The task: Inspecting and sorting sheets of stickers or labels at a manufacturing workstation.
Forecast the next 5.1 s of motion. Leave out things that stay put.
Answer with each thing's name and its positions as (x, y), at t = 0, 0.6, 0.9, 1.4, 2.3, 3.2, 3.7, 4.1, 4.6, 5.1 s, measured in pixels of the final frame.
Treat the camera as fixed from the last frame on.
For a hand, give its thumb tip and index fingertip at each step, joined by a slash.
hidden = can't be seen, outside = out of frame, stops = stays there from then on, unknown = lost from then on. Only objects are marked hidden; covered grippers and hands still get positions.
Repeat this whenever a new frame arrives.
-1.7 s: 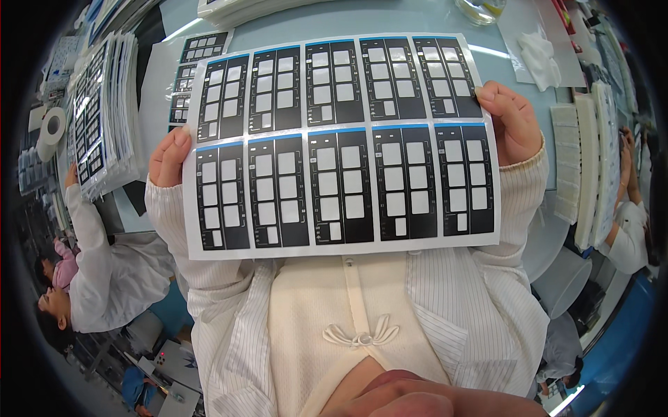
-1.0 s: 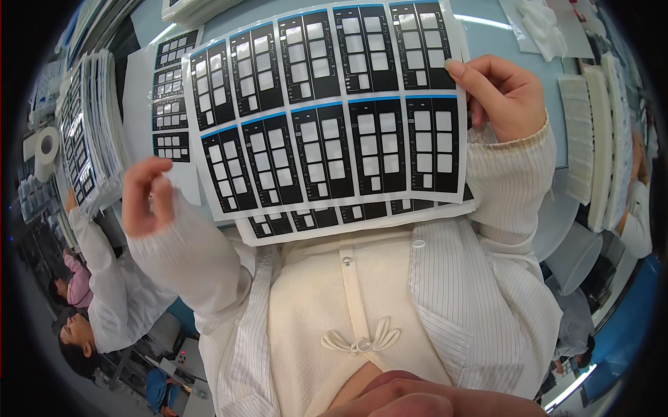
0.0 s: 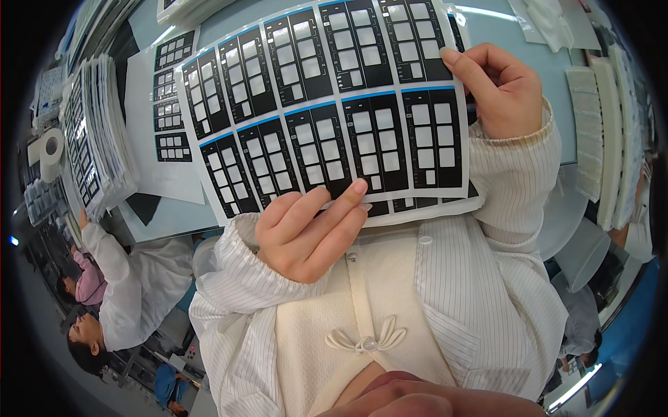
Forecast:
white sheet of ten black and blue stickers: (310, 103) (310, 105) (309, 105) (315, 110) (316, 122) (314, 125) (317, 129) (331, 129) (352, 136) (352, 128)
black panel sticker with blue stripe: (375, 144) (376, 143) (372, 144) (380, 149) (396, 172) (398, 181) (402, 183) (414, 181) (433, 189) (436, 183)
left hand: (347, 210)/(350, 205) (346, 229)/(365, 218) (228, 200)/(223, 183) (197, 176)/(203, 186) (183, 191)/(194, 201) (181, 200)/(187, 212) (181, 200)/(188, 214) (192, 199)/(197, 214) (211, 212)/(212, 220) (211, 208)/(213, 214)
right hand: (448, 59)/(450, 69) (446, 60)/(450, 70) (444, 64)/(450, 71) (458, 66)/(460, 75) (481, 60)/(488, 82) (496, 61)/(495, 78) (497, 60)/(495, 80) (506, 60)/(505, 79) (521, 70)/(522, 85) (527, 63)/(525, 74)

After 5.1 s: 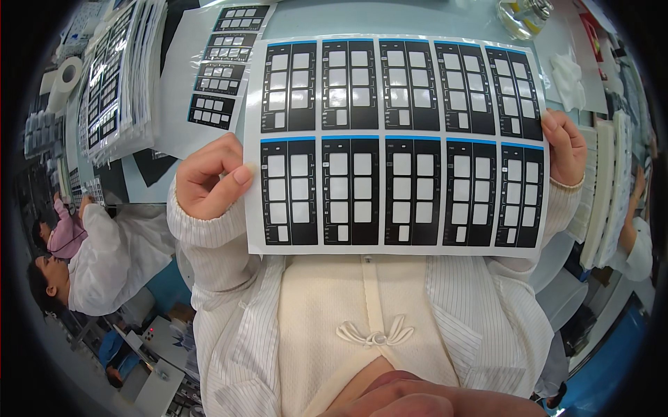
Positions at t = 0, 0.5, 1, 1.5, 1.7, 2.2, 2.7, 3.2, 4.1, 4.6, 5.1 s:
white sheet of ten black and blue stickers: (410, 134) (415, 127) (408, 126) (385, 121) (375, 112) (369, 114) (370, 114) (369, 111) (403, 110) (379, 117) (361, 118)
black panel sticker with blue stripe: (470, 193) (475, 189) (472, 188) (456, 180) (433, 160) (426, 158) (428, 159) (426, 155) (458, 159) (448, 177) (433, 178)
left hand: (248, 176)/(245, 184) (244, 165)/(242, 180) (239, 162)/(236, 176) (229, 152)/(228, 169) (244, 142)/(236, 157) (246, 142)/(238, 155) (248, 144)/(238, 158) (247, 147)/(238, 159) (285, 139)/(271, 149) (230, 147)/(227, 162) (208, 157)/(209, 173)
right hand: (545, 116)/(541, 124) (546, 109)/(540, 115) (543, 109)/(536, 117) (529, 107)/(523, 124) (502, 116)/(502, 120) (445, 212)/(439, 201) (442, 214)/(433, 200) (442, 206)/(430, 189) (521, 151)/(516, 151) (523, 155)/(523, 174) (515, 153)/(517, 171)

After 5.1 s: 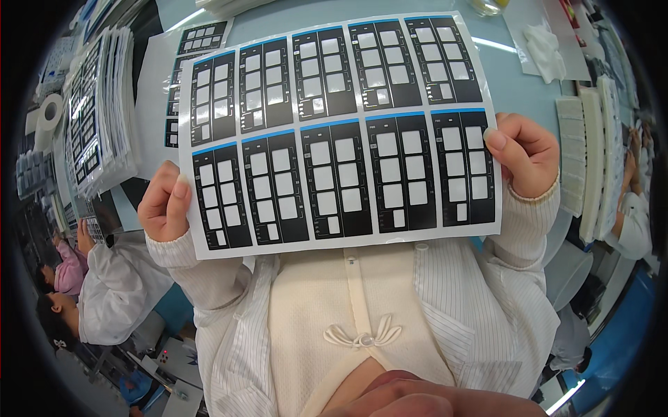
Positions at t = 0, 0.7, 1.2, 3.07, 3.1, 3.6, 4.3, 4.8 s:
white sheet of ten black and blue stickers: (330, 120) (345, 120) (353, 115) (387, 110) (388, 110) (363, 127) stops
black panel sticker with blue stripe: (401, 173) (396, 171) (381, 174) hidden hidden hidden hidden hidden
left hand: (185, 179)/(189, 194) (362, 248)/(361, 174) (378, 228)/(377, 148) (155, 215)/(156, 218) (152, 223)/(153, 227) (196, 168)/(163, 161) (217, 166)/(163, 151) (219, 166)/(159, 151)
right hand: (490, 136)/(495, 154) (480, 147)/(458, 141) (463, 145)/(435, 128) (486, 141)/(482, 145) (485, 141)/(483, 146) (476, 127)/(495, 97) (219, 135)/(184, 132) (214, 138)/(191, 133)

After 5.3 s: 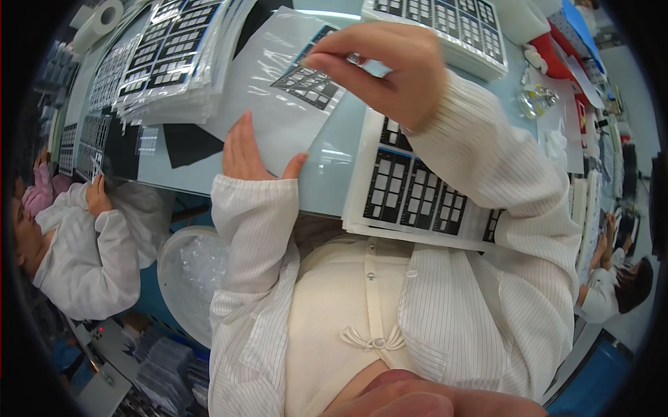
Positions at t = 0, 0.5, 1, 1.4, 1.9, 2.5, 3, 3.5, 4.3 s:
black panel sticker with blue stripe: (310, 71) (496, 206) (486, 207) (478, 206) (478, 205) (480, 206) (475, 206) stops
left hand: (300, 161)/(248, 114) (320, 171)/(313, 148) (350, 165)/(349, 135) (350, 163)/(350, 133) (349, 164)/(350, 135) (350, 165)/(352, 136) (349, 165)/(353, 135) (345, 164)/(349, 134) (343, 163)/(349, 133)
right hand: (323, 73)/(325, 64) (494, 233)/(501, 230) (480, 243)/(482, 236) (473, 248)/(474, 237) (471, 245)/(474, 237) (473, 245)/(475, 238) (472, 246)/(472, 237) (485, 250)/(496, 237) (464, 266)/(477, 253)

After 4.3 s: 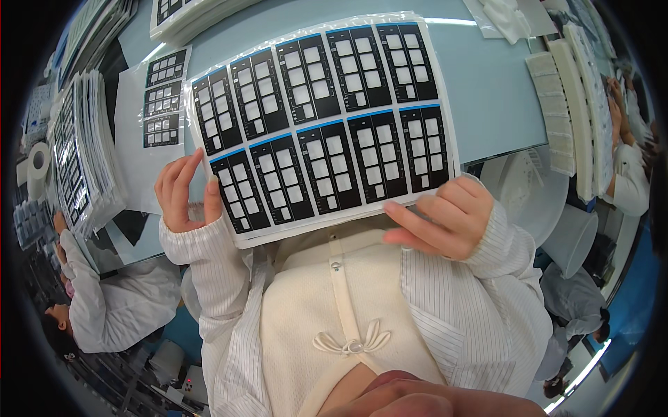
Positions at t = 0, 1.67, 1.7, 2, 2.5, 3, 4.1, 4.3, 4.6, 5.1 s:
white sheet of ten black and blue stickers: (318, 122) (319, 121) (319, 120) (323, 117) (309, 106) (282, 18) outside stops
black panel sticker with blue stripe: (378, 157) (380, 155) (380, 155) (392, 152) (391, 139) (362, 42) outside stops
left hand: (212, 180)/(197, 153) (213, 182)/(209, 189) (212, 183)/(209, 190) (200, 185)/(203, 200) (205, 193)/(205, 203) (174, 111)/(175, 114) (188, 22)/(171, 7) (183, 21)/(168, 7) (226, 20)/outside (398, 50)/(398, 14)
right hand: (402, 229)/(413, 209) (458, 118)/(437, 104) (458, 117)/(438, 103) (463, 112)/(442, 88) (482, 97)/(458, 62) (449, 6)/outside outside outside (432, 23)/outside (426, 49)/(422, 14)

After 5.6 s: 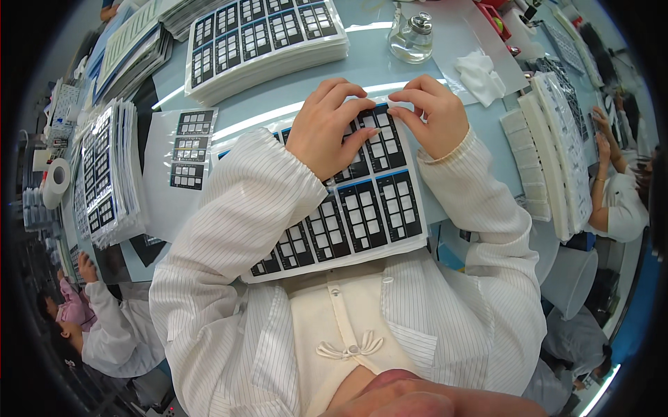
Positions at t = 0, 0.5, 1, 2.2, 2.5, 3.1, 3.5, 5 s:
white sheet of ten black and blue stickers: (322, 190) (322, 190) (321, 188) (314, 193) (315, 194) (320, 190) (326, 189) (336, 196)
clear plastic protective film: (322, 190) (323, 192) (323, 189) (314, 201) (305, 211) (288, 246) (256, 269) (237, 324)
left hand: (370, 131)/(372, 104) (371, 130)/(375, 120) (369, 129)/(379, 123) (296, 250)/(310, 241) (282, 275)/(292, 266) (234, 294)/(236, 296) (199, 300)/(201, 306) (170, 301)/(171, 304)
right hand: (398, 110)/(399, 100) (385, 123)/(386, 115) (386, 97)/(388, 103) (386, 106)/(389, 107) (388, 106)/(390, 107) (390, 104)/(391, 102) (389, 102)/(392, 100) (404, 101)/(403, 105)

